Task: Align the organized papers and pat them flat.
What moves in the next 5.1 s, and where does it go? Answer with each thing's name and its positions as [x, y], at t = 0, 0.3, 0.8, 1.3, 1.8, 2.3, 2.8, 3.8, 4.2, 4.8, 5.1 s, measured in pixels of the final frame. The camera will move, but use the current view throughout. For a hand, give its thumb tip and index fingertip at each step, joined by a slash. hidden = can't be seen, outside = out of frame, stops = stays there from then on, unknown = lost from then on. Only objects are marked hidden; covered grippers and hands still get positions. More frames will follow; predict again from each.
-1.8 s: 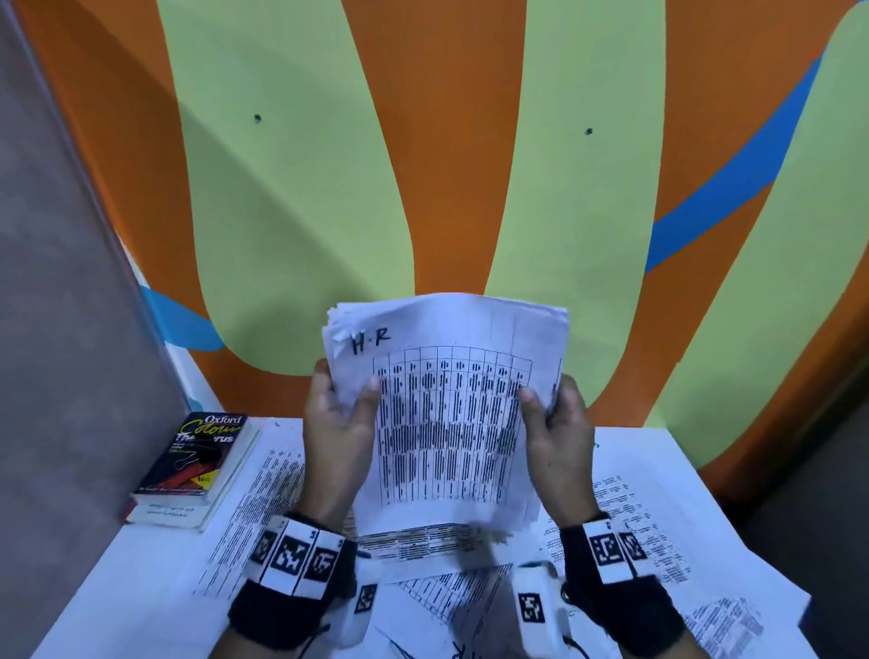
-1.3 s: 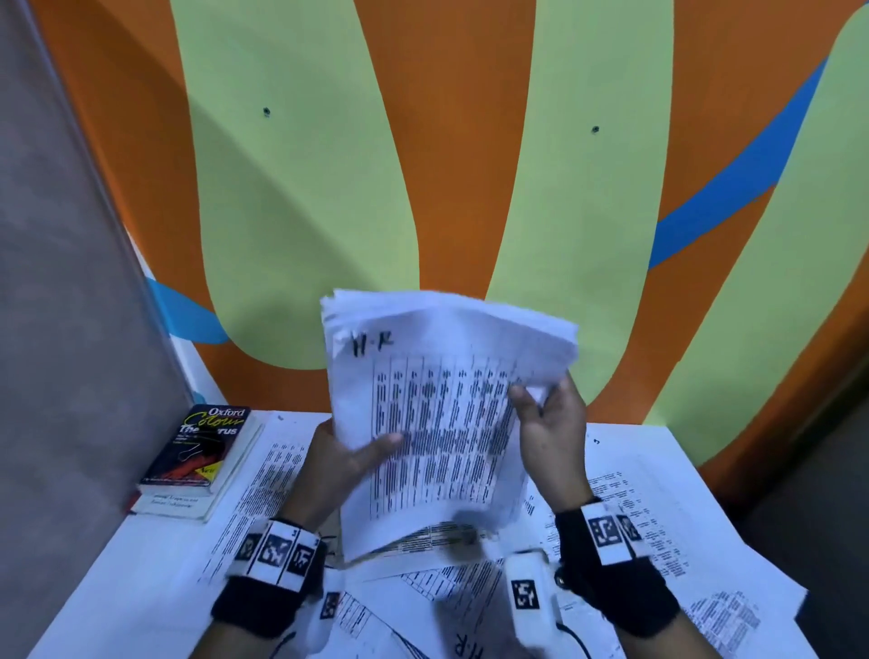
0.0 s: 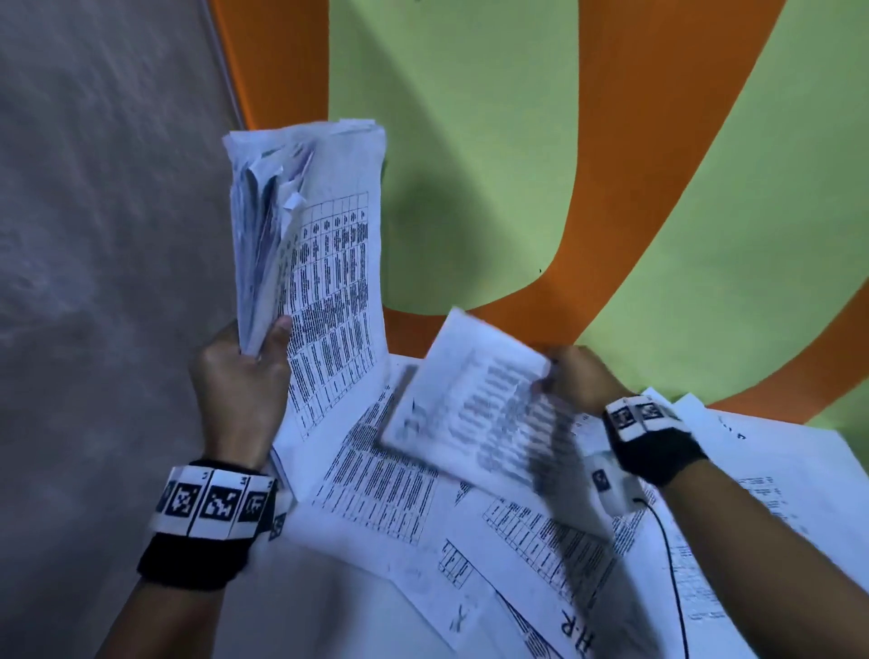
thick stack of printed papers: [315, 299] [302, 282] [306, 306] [289, 312] [378, 312] [414, 313] [454, 332] [605, 459] [644, 347] [665, 404] [652, 449]
printed sheet marked IT: [496, 414] [469, 405] [386, 450] [522, 451] [546, 482] [730, 527] [744, 527] [621, 455] hidden hidden hidden
left hand: [287, 317]/[285, 344] [275, 303]/[274, 324] [270, 325]/[266, 339] [261, 327]/[252, 346] [349, 328]/[330, 363] [390, 330]/[370, 356] [425, 344]/[397, 381] [580, 420]/[574, 432] [564, 351]/[535, 355] [631, 372]/[580, 388] [619, 403]/[552, 404]
right hand: [541, 386]/[530, 369] [519, 403]/[528, 410] [405, 481]/[444, 452] [575, 471]/[579, 488] [611, 501]/[642, 496] [772, 587]/[777, 622] [793, 570]/[828, 586] [691, 466]/[673, 453] [745, 365]/[759, 331] [728, 404]/[739, 387] [736, 427]/[774, 378]

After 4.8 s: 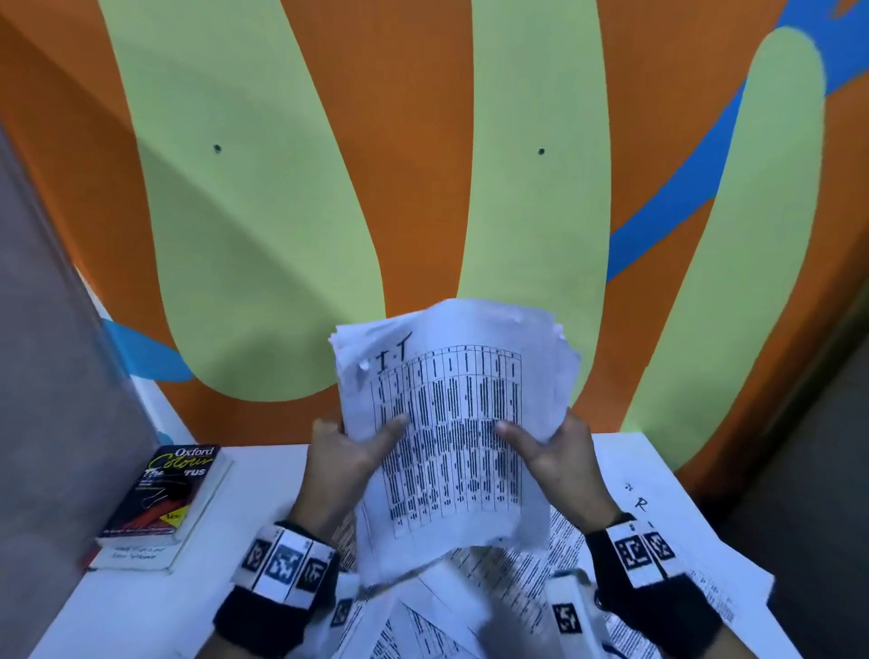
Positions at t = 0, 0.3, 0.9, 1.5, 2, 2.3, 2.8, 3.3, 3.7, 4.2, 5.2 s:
thick stack of printed papers: [451, 438] [455, 478] [458, 463] [447, 466] [422, 458] [285, 399] [273, 425] [231, 429] [253, 428] [299, 428] [299, 426]
printed table sheet: hidden hidden hidden hidden hidden [325, 577] [314, 574] [303, 572] [495, 546] [487, 559] [495, 582]
left hand: [408, 417]/[389, 439] [413, 444]/[382, 459] [416, 424]/[411, 413] [406, 433]/[385, 450] [380, 453]/[374, 467] [247, 411]/[239, 436] [233, 434]/[225, 450] [192, 444]/[187, 449] [214, 441]/[205, 460] [260, 444]/[254, 443] [256, 441]/[247, 454]
right hand: [498, 427]/[505, 412] [513, 444]/[526, 400] [534, 412]/[570, 356] [506, 447]/[509, 417] [481, 499]/[506, 473] [381, 527]/[433, 496] unknown

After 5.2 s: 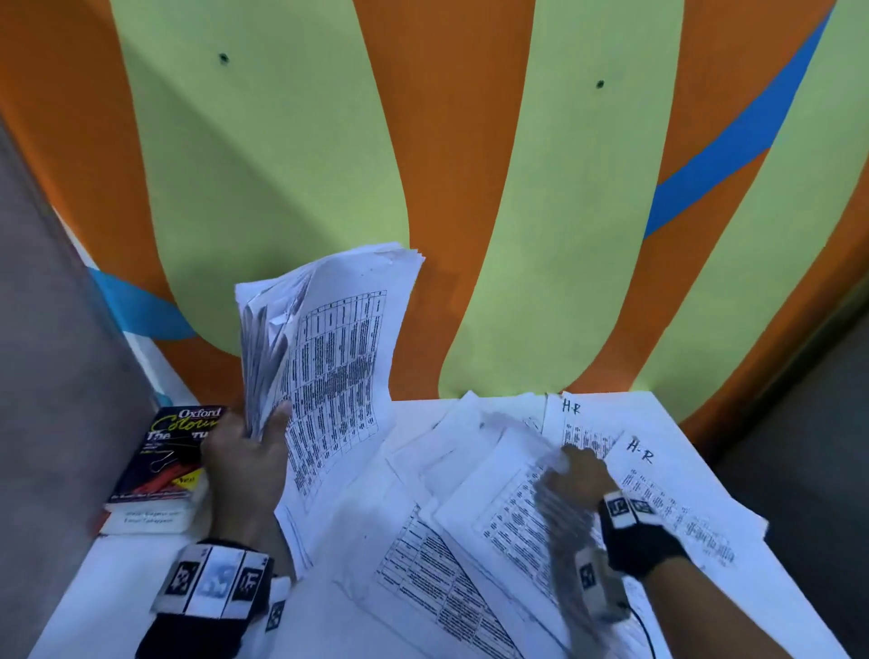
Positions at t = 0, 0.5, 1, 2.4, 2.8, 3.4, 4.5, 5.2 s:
thick stack of printed papers: [329, 387] [319, 395] [359, 439] [490, 417] [482, 423] [484, 432] [391, 400] [317, 392]
printed table sheet: [530, 537] [528, 523] [500, 466] hidden hidden hidden hidden hidden
printed table sheet: [434, 584] [434, 584] [434, 584] [434, 584] [434, 584] [434, 584] [478, 556] [479, 509]
left hand: [284, 403]/[274, 417] [281, 410]/[275, 420] [356, 428]/[361, 430] [454, 399]/[378, 351] [448, 403]/[404, 360] [454, 392]/[425, 387] [367, 393]/[349, 447] [295, 395]/[290, 419]
right hand: [548, 476]/[561, 467] [549, 463]/[549, 459] [547, 399]/[535, 398] [561, 353]/[630, 276] [556, 352]/[559, 301] [541, 392]/[562, 345] [530, 498]/[548, 462] [513, 470]/[524, 474]

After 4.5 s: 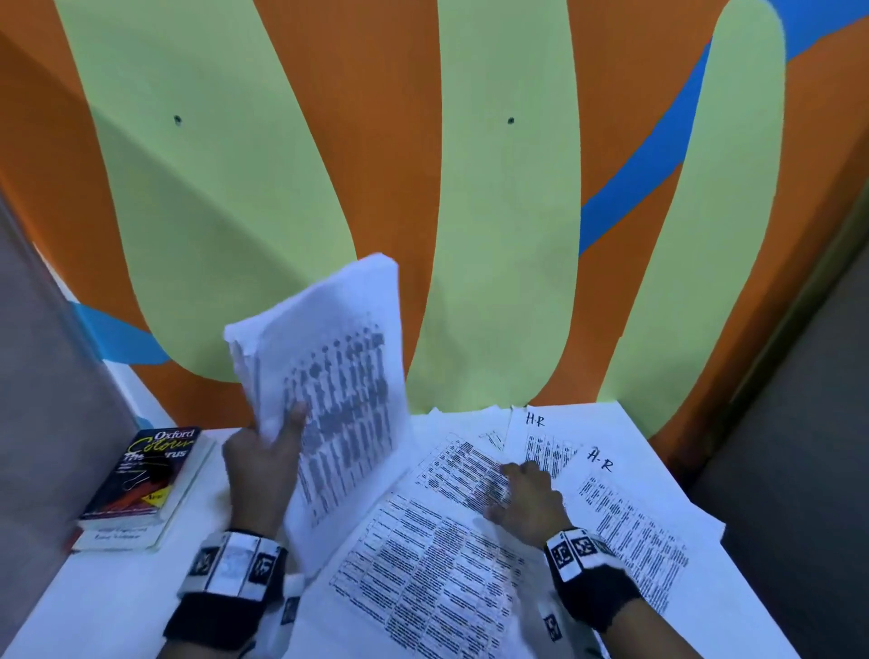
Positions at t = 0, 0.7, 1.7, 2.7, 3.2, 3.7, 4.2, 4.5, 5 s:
thick stack of printed papers: [330, 410] [258, 404] [306, 401] [362, 384] [351, 384] [340, 405] [320, 413] [306, 425] [278, 417]
printed table sheet: [428, 564] [431, 518] [476, 525] [574, 542] [597, 500] [549, 505] [520, 511] [492, 537] [501, 453]
printed sheet marked H.R: [631, 537] [631, 537] [631, 537] [631, 537] [670, 447] hidden hidden hidden hidden
left hand: [305, 404]/[289, 455] [235, 407]/[230, 429] [285, 402]/[280, 420] [345, 386]/[337, 401] [334, 389]/[327, 410] [322, 403]/[313, 437] [300, 412]/[287, 453] [285, 422]/[274, 466] [265, 417]/[263, 442]
right hand: [481, 506]/[503, 471] [467, 480]/[477, 482] [511, 489]/[524, 470] [633, 567]/[677, 549] [654, 516]/[662, 515] [596, 508]/[607, 509] [559, 471]/[567, 473] [536, 495]/[546, 480] [557, 423]/[559, 422]

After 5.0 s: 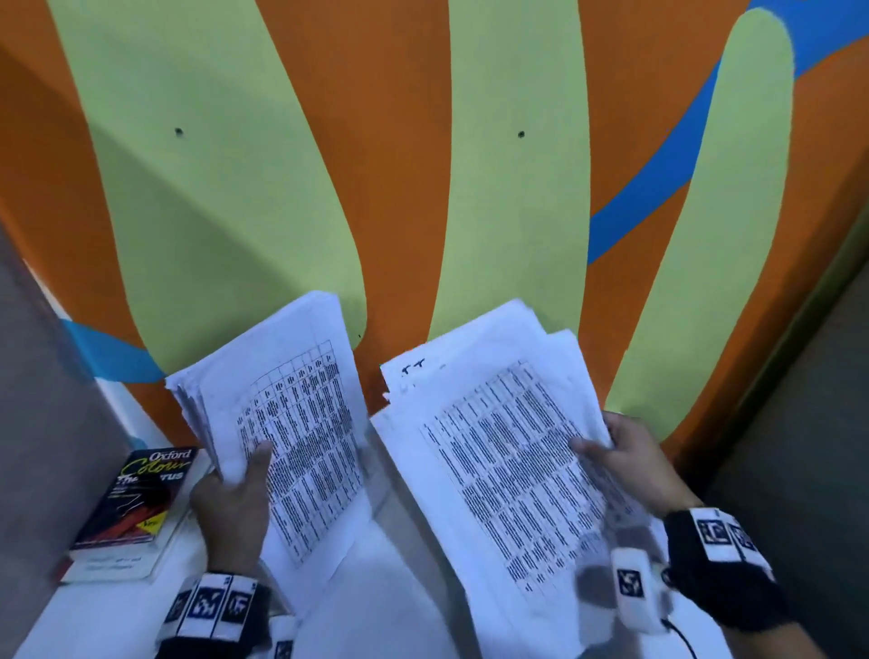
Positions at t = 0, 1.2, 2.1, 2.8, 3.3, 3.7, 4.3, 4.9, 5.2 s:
thick stack of printed papers: [282, 442] [443, 466] [444, 467] [436, 430] [434, 443] [434, 442] [427, 468] [442, 466] [445, 492]
left hand: [269, 442]/[267, 468] [398, 455]/[368, 430] [386, 424]/[353, 395] [372, 396]/[346, 378] [376, 431]/[364, 425] [379, 431]/[351, 408] [366, 406]/[351, 416] [343, 465]/[331, 433] [345, 480]/[317, 448]
right hand: [569, 442]/[571, 442] [492, 447]/[525, 395] [495, 422]/[513, 387] [499, 410]/[512, 387] [494, 431]/[506, 412] [490, 438]/[494, 414] [473, 408]/[477, 389] [549, 452]/[551, 427] [550, 472]/[553, 453]

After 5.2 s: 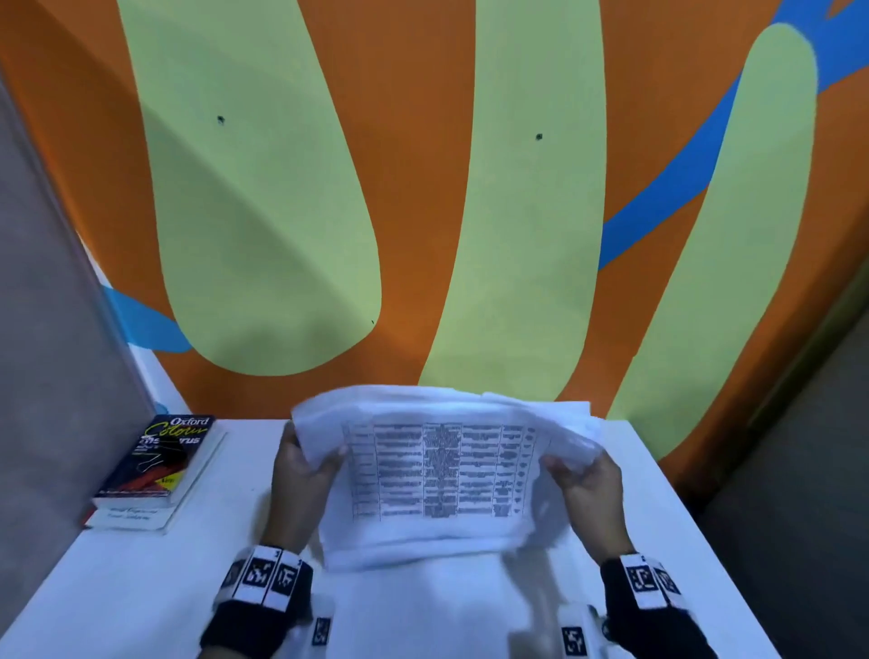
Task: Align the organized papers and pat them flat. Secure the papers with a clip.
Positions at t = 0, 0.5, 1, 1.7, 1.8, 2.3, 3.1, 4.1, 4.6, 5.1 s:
thick stack of printed papers: [443, 473] [448, 461] [447, 458] [441, 452] [439, 466] [431, 450] [405, 402] [409, 430] [405, 424] [142, 367]
left hand: [349, 452]/[325, 421] [366, 452]/[321, 408] [363, 451]/[345, 429] [351, 434]/[339, 415] [352, 442]/[345, 423] [353, 411]/[355, 385] [361, 364]/[326, 330] [379, 411]/[356, 395] [376, 422]/[362, 420] [121, 377]/[81, 442]
right hand: [546, 463]/[550, 445] [541, 464]/[564, 436] [539, 462]/[552, 435] [533, 438]/[545, 418] [531, 448]/[537, 430] [529, 424]/[570, 384] [462, 380]/[471, 350] [467, 402]/[474, 368] [462, 407]/[463, 378] [271, 425]/[282, 409]

